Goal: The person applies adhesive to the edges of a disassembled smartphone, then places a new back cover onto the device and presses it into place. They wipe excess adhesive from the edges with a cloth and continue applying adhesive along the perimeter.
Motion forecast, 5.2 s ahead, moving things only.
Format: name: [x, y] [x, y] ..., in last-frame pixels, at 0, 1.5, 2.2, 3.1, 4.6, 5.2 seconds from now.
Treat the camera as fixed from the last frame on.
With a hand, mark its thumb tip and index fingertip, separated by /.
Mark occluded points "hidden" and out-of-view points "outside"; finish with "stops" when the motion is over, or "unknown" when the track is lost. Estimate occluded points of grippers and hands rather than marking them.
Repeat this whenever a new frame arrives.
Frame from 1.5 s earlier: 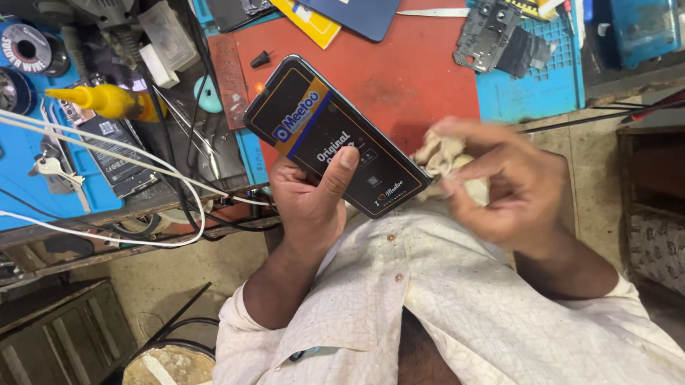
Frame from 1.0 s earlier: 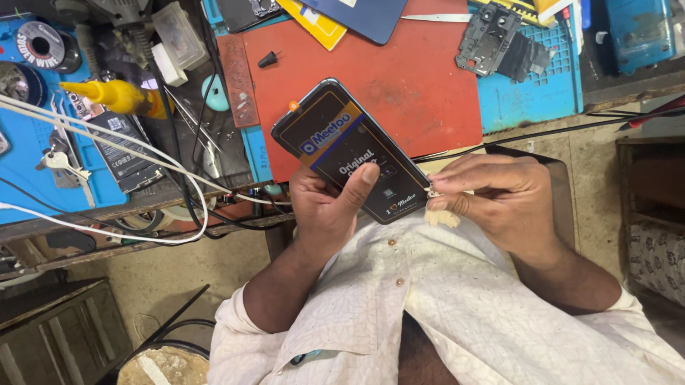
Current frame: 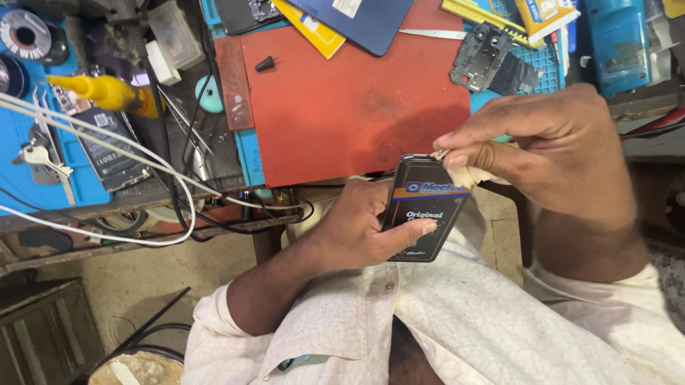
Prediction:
smartphone with printed screen film: [425, 209] [370, 193] [371, 220] [387, 197] [323, 209] [354, 208]
small beige cloth: [467, 171] [412, 163] [402, 190] hidden hidden hidden
left hand: [427, 227]/[435, 202] [376, 185]/[384, 163] [403, 207]/[393, 200] [396, 203]/[394, 186] [327, 201]/[334, 175] [351, 195]/[365, 165]
right hand: [451, 147]/[449, 135] [414, 155]/[429, 139] [387, 170]/[383, 156] [465, 106]/[493, 55] [471, 37]/[504, 6] [403, 159]/[420, 127]

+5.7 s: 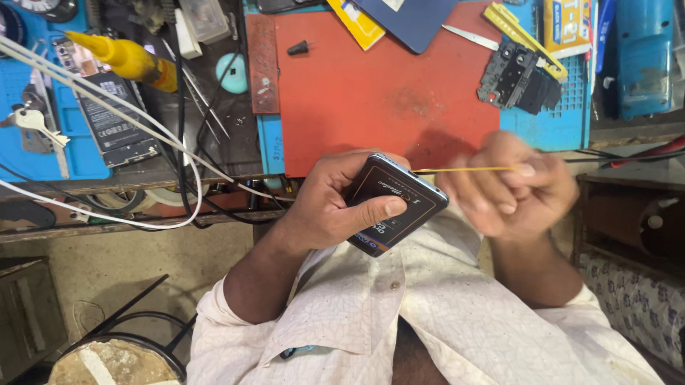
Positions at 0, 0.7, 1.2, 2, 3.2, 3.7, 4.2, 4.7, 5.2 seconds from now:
smartphone with printed screen film: [392, 205] [396, 204] [388, 202] [372, 189] [389, 129] [383, 113] [356, 122] stops
small beige cloth: hidden hidden hidden hidden hidden hidden hidden [506, 138] [451, 180]
yellow rubber band: [466, 169] [459, 183] [450, 180] [409, 214] [413, 126] [411, 100] stops
yellow and blue adhesive tube: [567, 24] [567, 24] [567, 24] [567, 24] [567, 24] [567, 24] [540, 102] [431, 206] [421, 210]
left hand: [399, 204]/[408, 178] [410, 211]/[402, 191] [398, 207]/[390, 186] [375, 184]/[379, 163] [427, 131]/[419, 104] [412, 108]/[409, 55] [501, 160]/[481, 71] [436, 186]/[464, 185] [436, 222]/[430, 195]
right hand: [537, 175]/[507, 174] [427, 204]/[437, 177] [435, 206]/[441, 179] [481, 272]/[488, 262] unknown

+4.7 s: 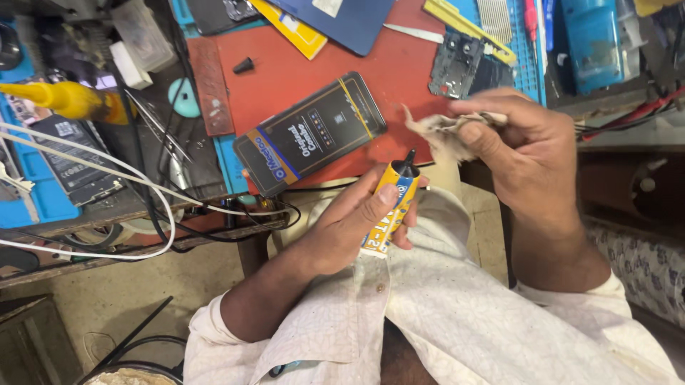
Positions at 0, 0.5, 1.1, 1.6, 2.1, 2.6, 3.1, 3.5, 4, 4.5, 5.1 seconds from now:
smartphone with printed screen film: [310, 134] [310, 134] [310, 134] [310, 134] [310, 134] [310, 134] [310, 134] [310, 134] [328, 126] [287, 131] [285, 134]
small beige cloth: [452, 134] [406, 180] [401, 170] [438, 172] hidden hidden hidden hidden hidden hidden hidden
yellow rubber band: [355, 107] [355, 107] [355, 107] [355, 107] [355, 107] [355, 107] [355, 107] [355, 107] [357, 108] [261, 74] [258, 75]
yellow and blue adhesive tube: [390, 209] [381, 214] [380, 220] [393, 206] [354, 228] [372, 232] [377, 208] [400, 219] [551, 153] [491, 218] [445, 238]
left hand: [389, 189]/[422, 183] [394, 225]/[390, 197] [371, 208]/[407, 213] [400, 225]/[400, 178] [368, 266]/[360, 203] [394, 258]/[364, 211] [397, 238]/[370, 184] [410, 254]/[389, 182] [345, 165]/[319, 66] [219, 127]/[307, 75] [217, 130]/[296, 78]
right hand: [467, 125]/[460, 113] [432, 187]/[450, 170] [454, 168]/[452, 169] [480, 157]/[476, 160] [525, 79]/[562, 36] [413, 219]/[391, 207] [417, 225]/[401, 186] [438, 228]/[424, 196] [603, 153]/[559, 144] [446, 226]/[431, 212] [404, 220]/[400, 212]

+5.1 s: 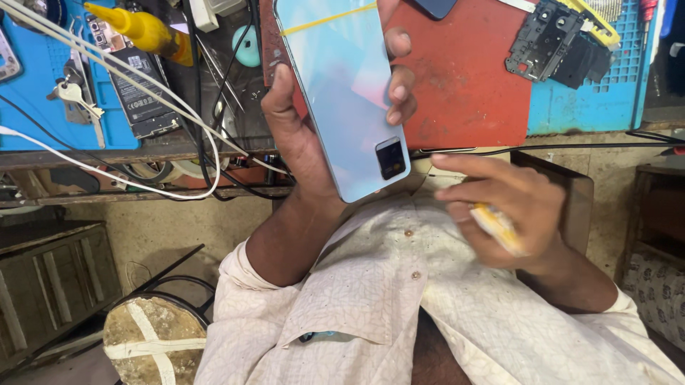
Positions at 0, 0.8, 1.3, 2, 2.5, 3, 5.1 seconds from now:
smartphone with printed screen film: [342, 91] [459, 179] [442, 160] [449, 153] [450, 157] [445, 155] [368, 170]
yellow rubber band: [329, 19] [469, 159] [453, 150] [458, 147] [461, 153] [457, 153] [387, 149]
yellow and blue adhesive tube: [495, 226] [667, 163] [655, 180] [648, 184] [640, 181] [627, 179] [430, 45]
left hand: [281, 69]/[368, 26] [452, 161]/[459, 129] [442, 154]/[439, 127] [450, 154]/[448, 123] [457, 162]/[457, 127] [452, 162]/[454, 129] [372, 147]/[379, 134]
right hand: [452, 200]/[449, 192] [629, 189]/[644, 126] [599, 190]/[616, 134] [578, 184]/[589, 139] [572, 182]/[602, 131] [558, 181]/[588, 130] unknown

